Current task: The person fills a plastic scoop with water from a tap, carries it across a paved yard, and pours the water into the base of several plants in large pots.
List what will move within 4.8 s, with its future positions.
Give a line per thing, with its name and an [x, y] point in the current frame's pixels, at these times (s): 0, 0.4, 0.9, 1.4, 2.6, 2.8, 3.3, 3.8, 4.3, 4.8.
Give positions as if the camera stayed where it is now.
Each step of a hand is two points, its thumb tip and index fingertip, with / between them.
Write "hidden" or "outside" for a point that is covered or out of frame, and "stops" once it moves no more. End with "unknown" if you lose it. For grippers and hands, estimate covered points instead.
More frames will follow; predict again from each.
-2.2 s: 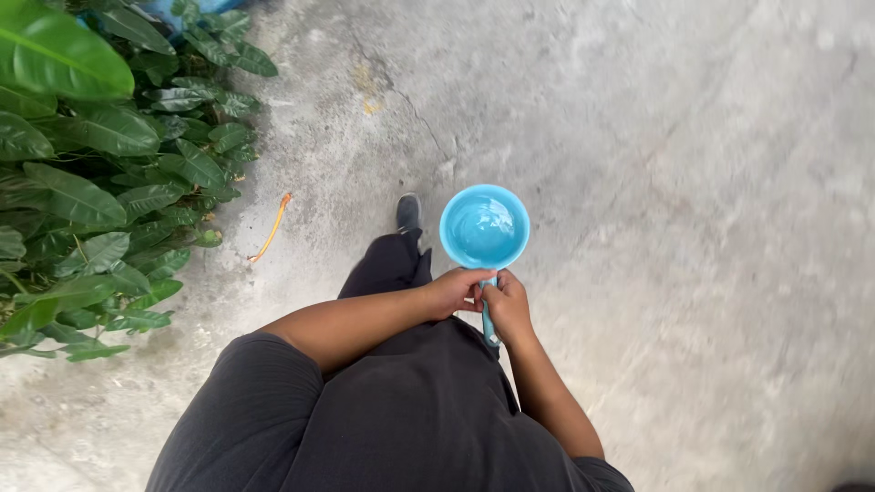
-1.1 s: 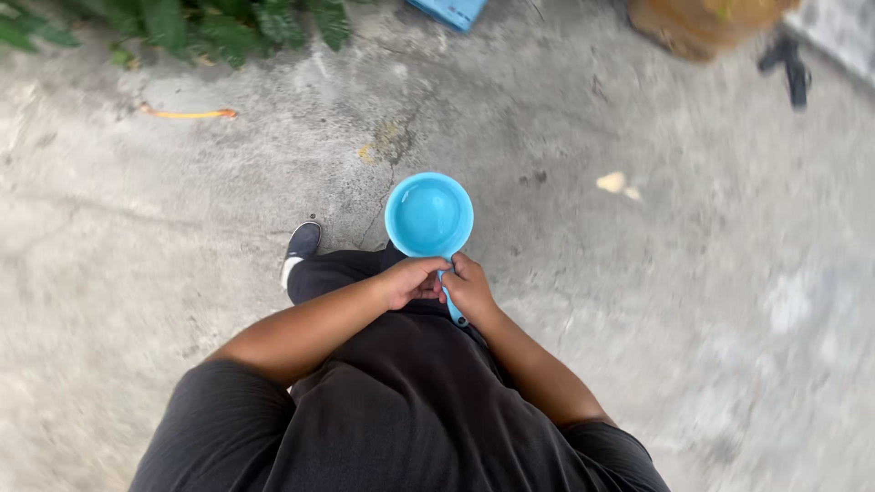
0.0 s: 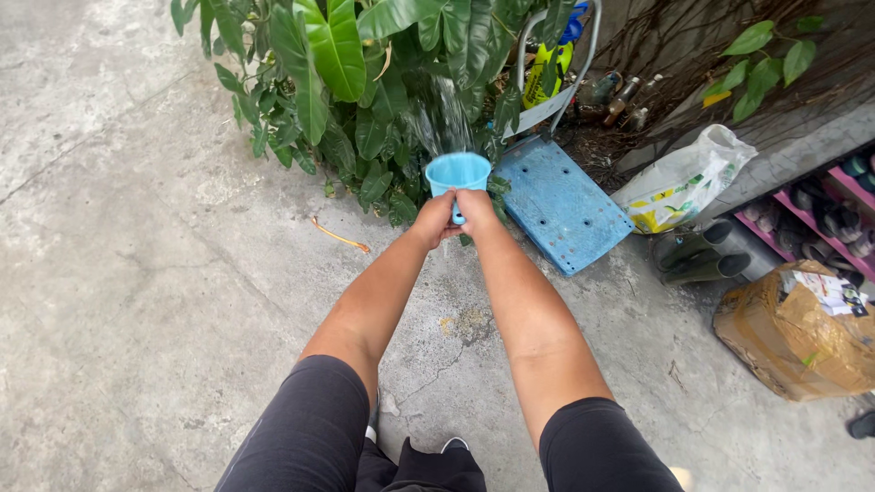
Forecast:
blue plastic water scoop: [458, 178] [482, 219] [501, 396] [449, 367] [501, 414] [468, 441] [464, 228] [590, 407] outside outside
left hand: [455, 184]/[467, 198] [479, 266]/[481, 256] [504, 441]/[511, 437] [458, 347]/[459, 350] [498, 445]/[503, 433] [476, 397]/[485, 407] [467, 240]/[475, 239] [456, 410]/[463, 393] outside outside
right hand: [449, 185]/[445, 189] [483, 260]/[476, 258] [507, 432]/[500, 433] [440, 325]/[434, 330] [492, 425]/[485, 428] [448, 380]/[441, 385] [461, 228]/[450, 223] [553, 465]/[565, 464] outside outside

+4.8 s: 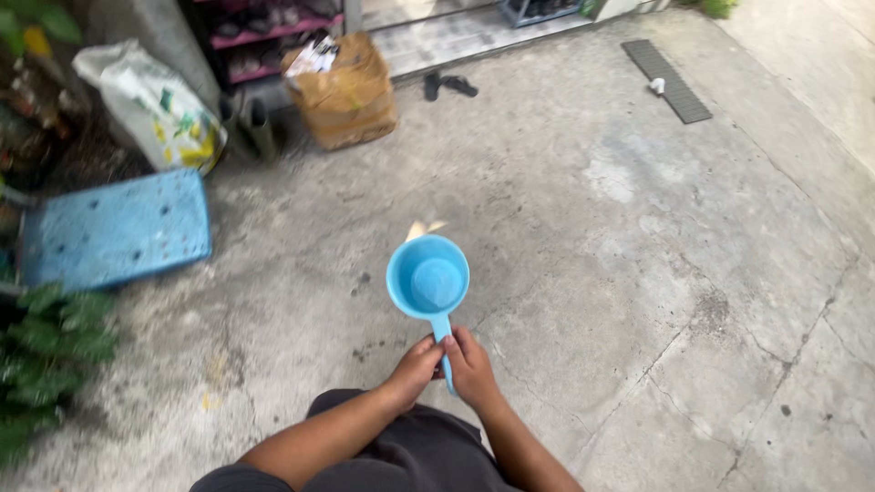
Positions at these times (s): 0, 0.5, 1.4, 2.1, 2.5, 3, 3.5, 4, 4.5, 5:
blue plastic water scoop: [429, 282] [533, 193] [767, 122] [834, 71] outside outside outside outside outside outside
left hand: [443, 339]/[457, 339] [524, 239]/[532, 240] [738, 143]/[741, 154] [819, 91]/[812, 100] [871, 80]/[869, 86] outside outside outside outside outside
right hand: [449, 337]/[443, 333] [529, 228]/[529, 223] [754, 137]/[736, 141] [840, 79]/[806, 90] outside/[874, 73] outside outside outside outside outside

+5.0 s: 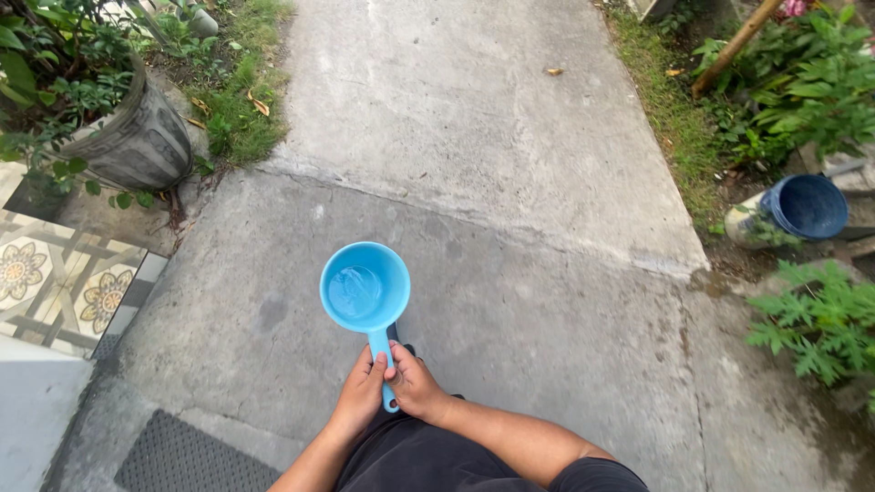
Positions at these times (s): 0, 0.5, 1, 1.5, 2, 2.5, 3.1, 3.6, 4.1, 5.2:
blue plastic water scoop: [365, 292] [364, 87] outside outside outside outside outside outside outside outside
left hand: [380, 352]/[394, 343] [370, 138]/[380, 140] [395, 17]/[404, 22] outside outside outside outside outside outside outside
right hand: [391, 371]/[375, 352] [368, 134]/[365, 139] [392, 15]/[391, 25] outside outside outside outside outside outside outside

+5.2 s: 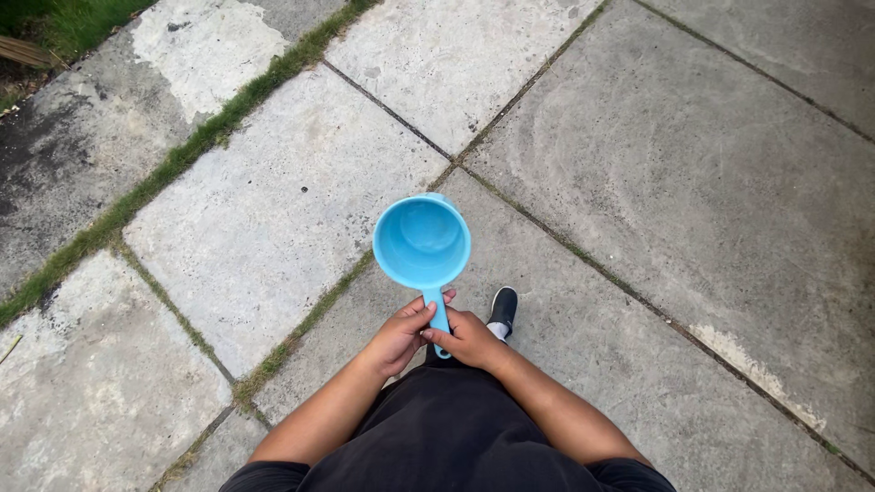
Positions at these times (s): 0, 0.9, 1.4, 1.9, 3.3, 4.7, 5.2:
blue plastic water scoop: [422, 246] [549, 8] outside outside outside outside outside
left hand: [431, 307]/[450, 298] [557, 48]/[565, 54] outside outside outside outside outside
right hand: [425, 337]/[428, 328] [544, 74]/[544, 82] outside outside outside outside outside

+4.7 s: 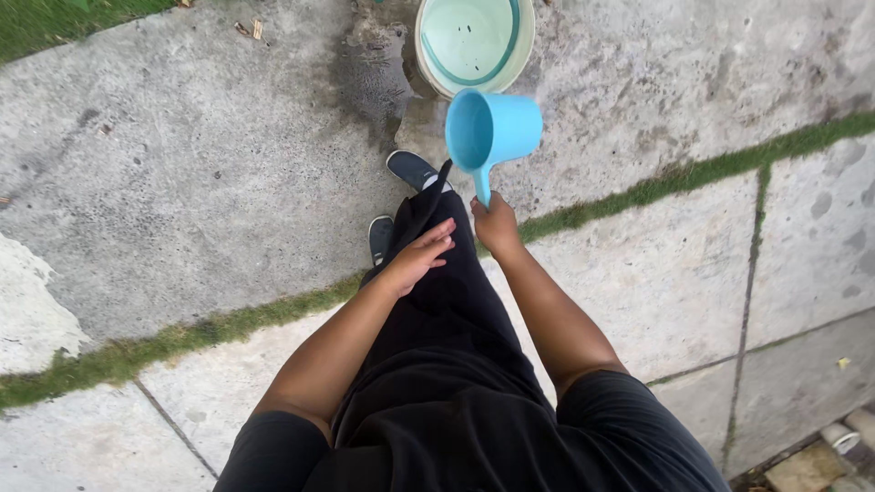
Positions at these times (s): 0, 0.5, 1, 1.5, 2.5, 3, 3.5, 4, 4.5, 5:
blue plastic water scoop: [491, 134] [481, 42] [458, 37] [481, 17] outside outside outside outside outside outside
left hand: [447, 242]/[452, 224] [416, 152]/[418, 156] [381, 177]/[389, 184] [383, 256]/[386, 249] outside outside outside outside outside outside
right hand: [474, 203]/[478, 204] [478, 86]/[483, 68] [465, 73]/[468, 68] [495, 90]/[499, 83] outside outside outside outside outside outside

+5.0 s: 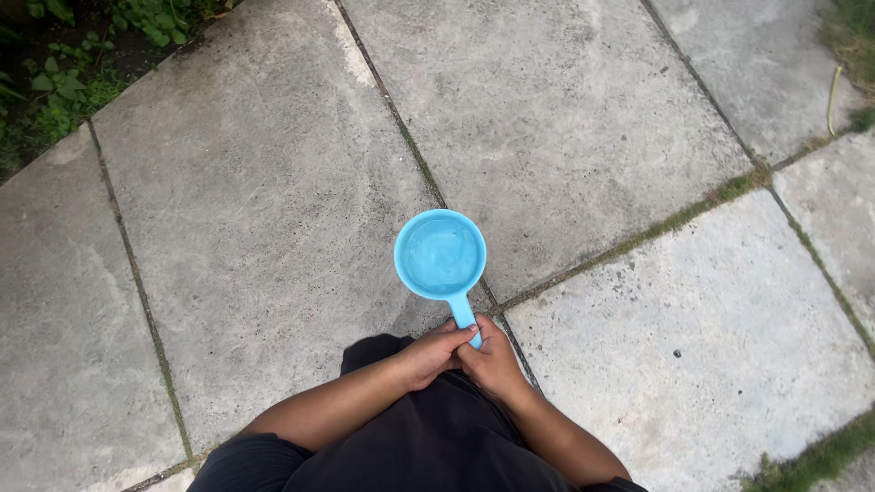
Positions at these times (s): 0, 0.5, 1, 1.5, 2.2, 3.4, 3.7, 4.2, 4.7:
blue plastic water scoop: [442, 260] [380, 88] outside outside outside outside outside outside outside
left hand: [474, 326]/[485, 326] [393, 119]/[430, 139] outside/[350, 2] outside outside outside outside outside outside
right hand: [460, 346]/[456, 329] [409, 145]/[403, 133] [331, 2]/outside outside outside outside outside outside outside

